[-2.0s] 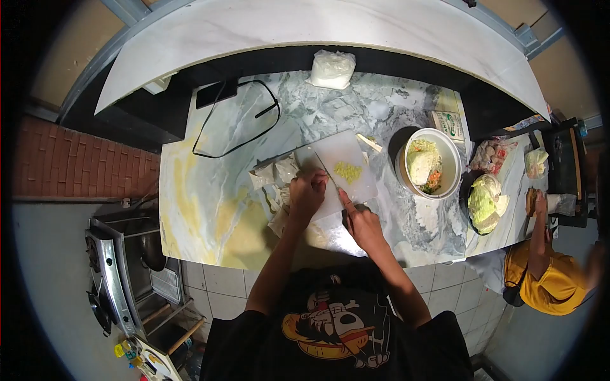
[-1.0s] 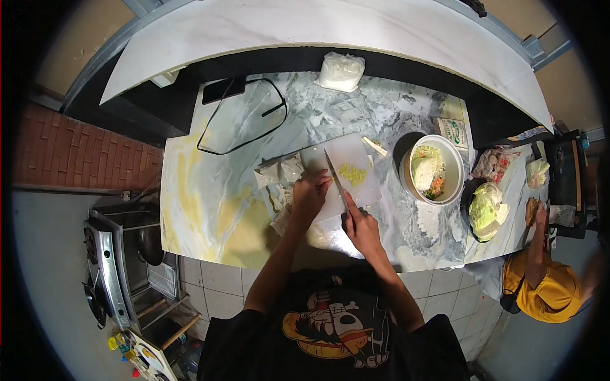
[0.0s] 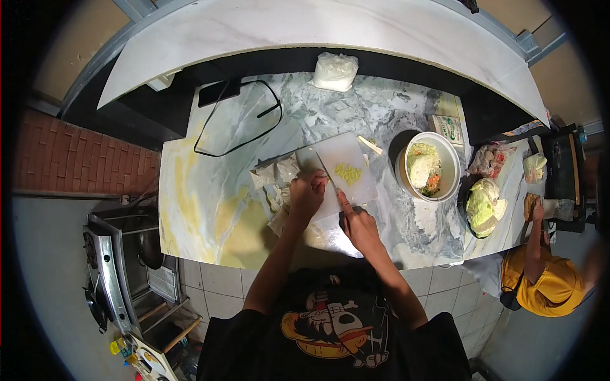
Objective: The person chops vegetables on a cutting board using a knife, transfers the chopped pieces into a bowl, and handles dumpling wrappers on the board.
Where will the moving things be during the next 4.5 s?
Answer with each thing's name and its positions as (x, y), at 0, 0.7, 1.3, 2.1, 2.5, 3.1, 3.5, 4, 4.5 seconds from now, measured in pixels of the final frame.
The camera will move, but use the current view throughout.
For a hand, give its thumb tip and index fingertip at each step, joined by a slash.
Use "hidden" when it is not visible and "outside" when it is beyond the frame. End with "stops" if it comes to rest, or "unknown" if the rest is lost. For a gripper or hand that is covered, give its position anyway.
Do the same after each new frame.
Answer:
kitchen knife: (332, 182) (334, 186) (335, 185) (333, 185) (330, 181) (340, 194) (335, 185) stops
right hand: (347, 218)/(343, 189) (349, 221)/(344, 192) (348, 221)/(346, 193) (345, 221)/(343, 192) (343, 217)/(339, 186) (356, 225)/(351, 199) (347, 220)/(346, 192) stops

